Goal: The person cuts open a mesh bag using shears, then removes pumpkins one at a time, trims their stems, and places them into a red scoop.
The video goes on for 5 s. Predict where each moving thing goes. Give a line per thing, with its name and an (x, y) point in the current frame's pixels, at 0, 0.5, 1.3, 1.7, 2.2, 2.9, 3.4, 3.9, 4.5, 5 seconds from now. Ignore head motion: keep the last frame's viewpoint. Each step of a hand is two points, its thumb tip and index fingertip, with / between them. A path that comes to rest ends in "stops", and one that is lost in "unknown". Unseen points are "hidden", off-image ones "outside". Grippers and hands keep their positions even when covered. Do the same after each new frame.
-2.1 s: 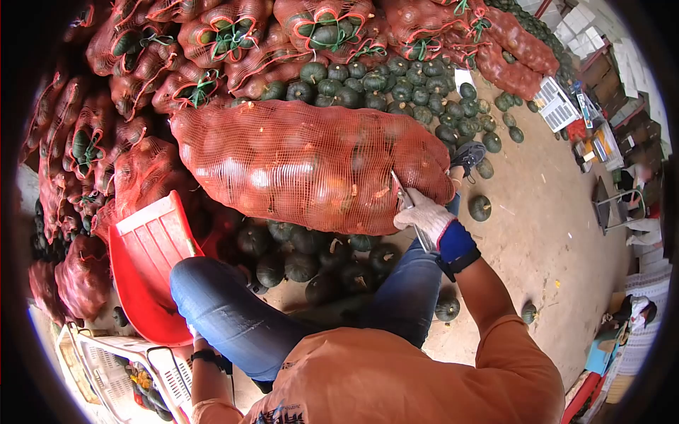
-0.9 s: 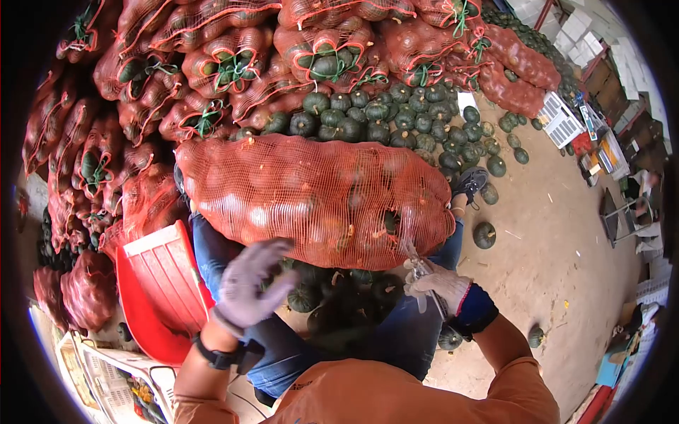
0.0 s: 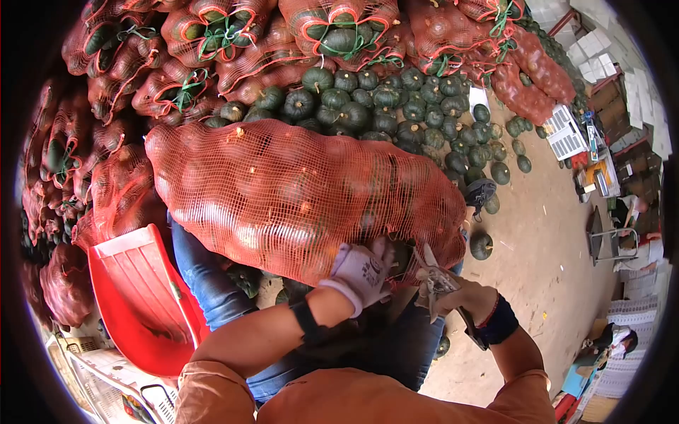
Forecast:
metal shears: (437, 278) (396, 256) (386, 246) (353, 229) (310, 221) (328, 232) (246, 213) (362, 321) (414, 328) (384, 334)
large red mesh bag of pumpkins: (308, 199) (307, 198) (298, 193) (294, 202) (288, 206) (291, 197) (278, 201) (303, 210) stops
large dark green pumpkin: hidden hidden hidden hidden hidden hidden (308, 255) (308, 255) (319, 237) (314, 257)
green pumpkin with yellow patch: hidden hidden (340, 275) (340, 275) (340, 275) (340, 275) (340, 275) (340, 275) (319, 283) (297, 292)
left hand: (390, 294)/(388, 258) (345, 325)/(335, 309) (348, 302)/(342, 279) (332, 329)/(321, 309) (325, 344)/(312, 321) (274, 262)/(284, 244) (253, 290)/(246, 286) (231, 272)/(221, 264) (299, 244)/(322, 223) (302, 342)/(269, 287)
right hand: (437, 310)/(419, 277) (398, 288)/(375, 265) (392, 272)/(375, 254) (360, 268)/(343, 247) (325, 249)/(312, 227) (336, 268)/(328, 237) (257, 246)/(257, 233) (356, 359)/(348, 320) (402, 348)/(403, 318) (378, 346)/(375, 331)

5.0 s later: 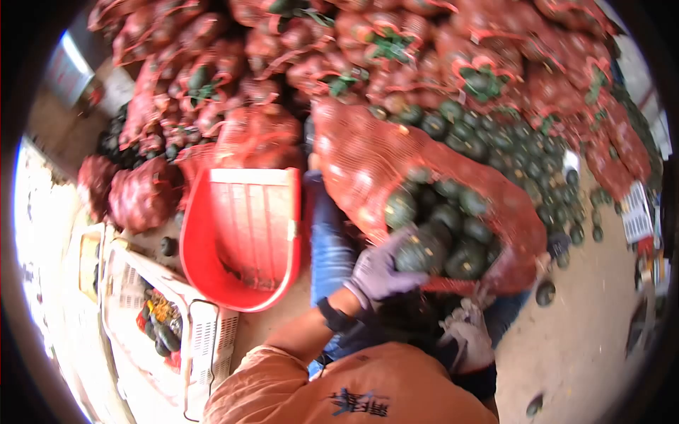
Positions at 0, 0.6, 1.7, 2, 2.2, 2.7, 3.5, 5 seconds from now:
metal shears: (472, 310) (493, 316) (481, 335) (443, 329) (441, 333) (433, 333) (421, 332) (471, 330)
large dark green pumpkin: (445, 228) (431, 246) (431, 246) (431, 246) (431, 246) (431, 246) (431, 246) (420, 276)
olive green pumpkin: hidden hidden (396, 302) (390, 302) (409, 305) (413, 308) (406, 311) (277, 297)
left hand: (423, 283)/(408, 237) (194, 174)/(206, 164) (378, 284)/(407, 281) (367, 282)/(409, 282) (399, 325)/(406, 279) (412, 339)/(409, 279) (393, 293)/(412, 285) (396, 246)/(442, 257)
right hand: (464, 319)/(466, 306) (484, 323)/(491, 306) (462, 348)/(474, 325) (432, 340)/(446, 316) (426, 348)/(444, 318) (436, 343)/(447, 319) (418, 347)/(423, 329) (453, 342)/(459, 327)

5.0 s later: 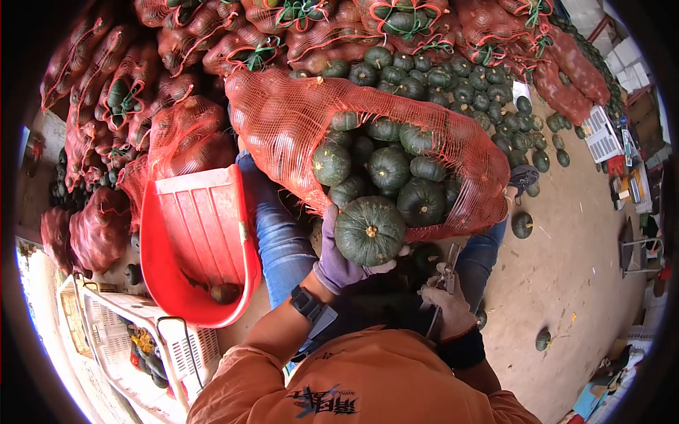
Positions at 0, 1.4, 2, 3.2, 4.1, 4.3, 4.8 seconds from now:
metal shears: (448, 278) (466, 274) (459, 271) (384, 280) (458, 275) (461, 268) (462, 270)
ribbed green pumpkin: (346, 191) (346, 191) (320, 226) (346, 268) (222, 259) stops
small green pumpkin: hidden (336, 142) (336, 142) (336, 142) (336, 142) (339, 139) (347, 131)
left hand: (329, 201)/(387, 202) (230, 218)/(223, 201) (294, 221)/(315, 201) (302, 244)/(353, 238) (271, 218)/(268, 197) (367, 154)/(329, 122) (352, 145)/(343, 111)
right hand: (430, 295)/(433, 278) (442, 289)/(459, 261) (435, 288)/(442, 270) (398, 290)/(393, 263) (453, 287)/(451, 264) (458, 279)/(454, 261) (464, 276)/(458, 262)

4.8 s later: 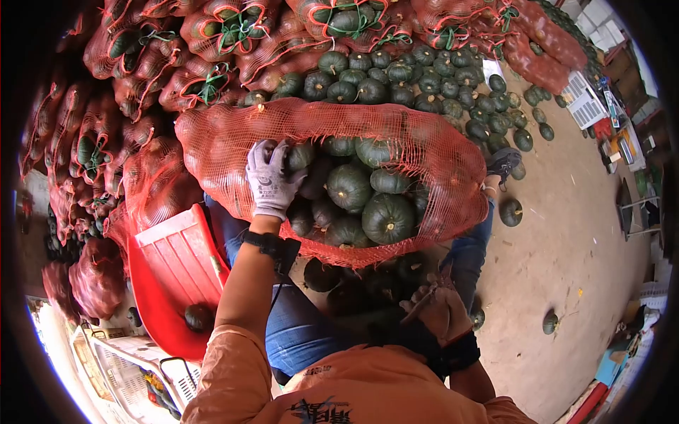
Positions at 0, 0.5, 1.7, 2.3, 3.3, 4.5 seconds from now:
metal shears: (439, 286) (428, 293) (402, 295) (413, 298) (451, 282) (449, 283)
small green pumpkin: (297, 156) (328, 246) (197, 300) stops
small dark green pumpkin: hidden (300, 227) (333, 292) (278, 302) hidden hidden
ribbed green pumpkin: (346, 232) (346, 232) (346, 232) (346, 232) (366, 202) hidden
left hand: (303, 172)/(285, 139) (294, 242)/(312, 233) (291, 266)/(342, 261) (243, 293)/(270, 276) (339, 189)/(362, 181) (381, 210)/(360, 185)
right hand: (441, 292)/(434, 277) (440, 285)/(428, 279) (388, 319)/(396, 286) (396, 319)/(400, 287) (466, 286)/(448, 274) (467, 284)/(448, 274)

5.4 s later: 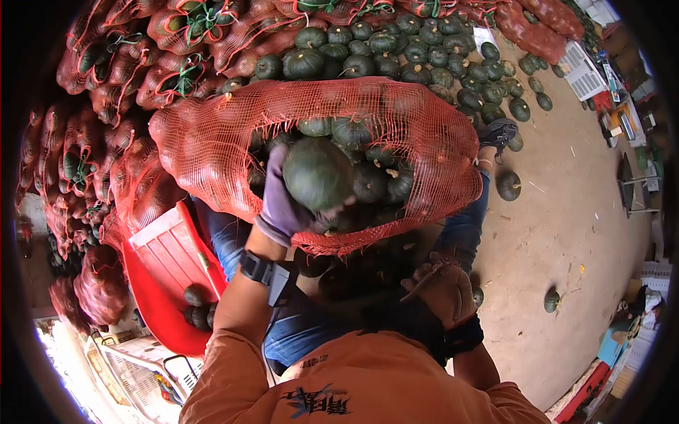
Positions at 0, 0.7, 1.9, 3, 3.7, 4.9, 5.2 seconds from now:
metal shears: (439, 267) (443, 270) (390, 272) hidden (436, 269) (424, 273) (435, 263)
green pumpkin with yellow patch: hidden (365, 213) (315, 274) hidden hidden hidden hidden
small dark green pumpkin: hidden hidden hidden hidden hidden (213, 279) (176, 308)
left hand: (271, 149)/(324, 149) (367, 220)/(373, 191) (284, 277)/(294, 241) (325, 233)/(318, 190) (349, 201)/(347, 176) (218, 293)/(203, 269) (232, 240)/(214, 224)
right hand: (460, 269)/(437, 256) (436, 280)/(430, 262) (405, 279)/(383, 275) (460, 290)/(446, 291) (455, 272)/(427, 263) (430, 275)/(418, 264) (445, 259)/(432, 259)

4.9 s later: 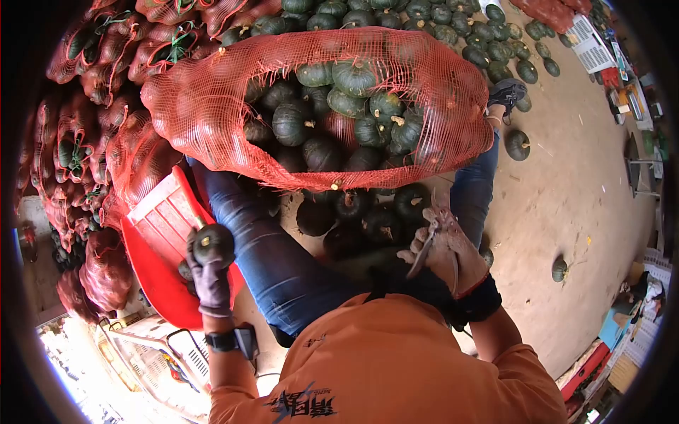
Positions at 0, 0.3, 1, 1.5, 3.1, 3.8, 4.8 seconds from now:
metal shears: (437, 224) (448, 214) (451, 218) (359, 232) (461, 212) (459, 214) (442, 225)
small dark green pumpkin: (213, 245) (178, 281) stops
small dark green pumpkin: hidden hidden (341, 176) (343, 201) hidden (204, 265) (204, 265)
large pale green pumpkin: (354, 76) (354, 76) (354, 76) (354, 76) (281, 57) hidden hidden
mottled green pumpkin: hidden hidden (339, 128) (339, 128) (339, 128) (335, 151) (283, 241)
left hand: (215, 255)/(199, 232) (229, 197)/(209, 182) (352, 168)/(349, 146) (303, 196)/(336, 193) (232, 68)/(243, 60) (327, 139)/(332, 131) (238, 237)/(277, 212)
right hand: (443, 226)/(430, 215) (459, 210)/(444, 210) (452, 236)/(439, 209) (370, 246)/(367, 216) (480, 213)/(455, 203) (467, 225)/(454, 203) (438, 238)/(437, 213)

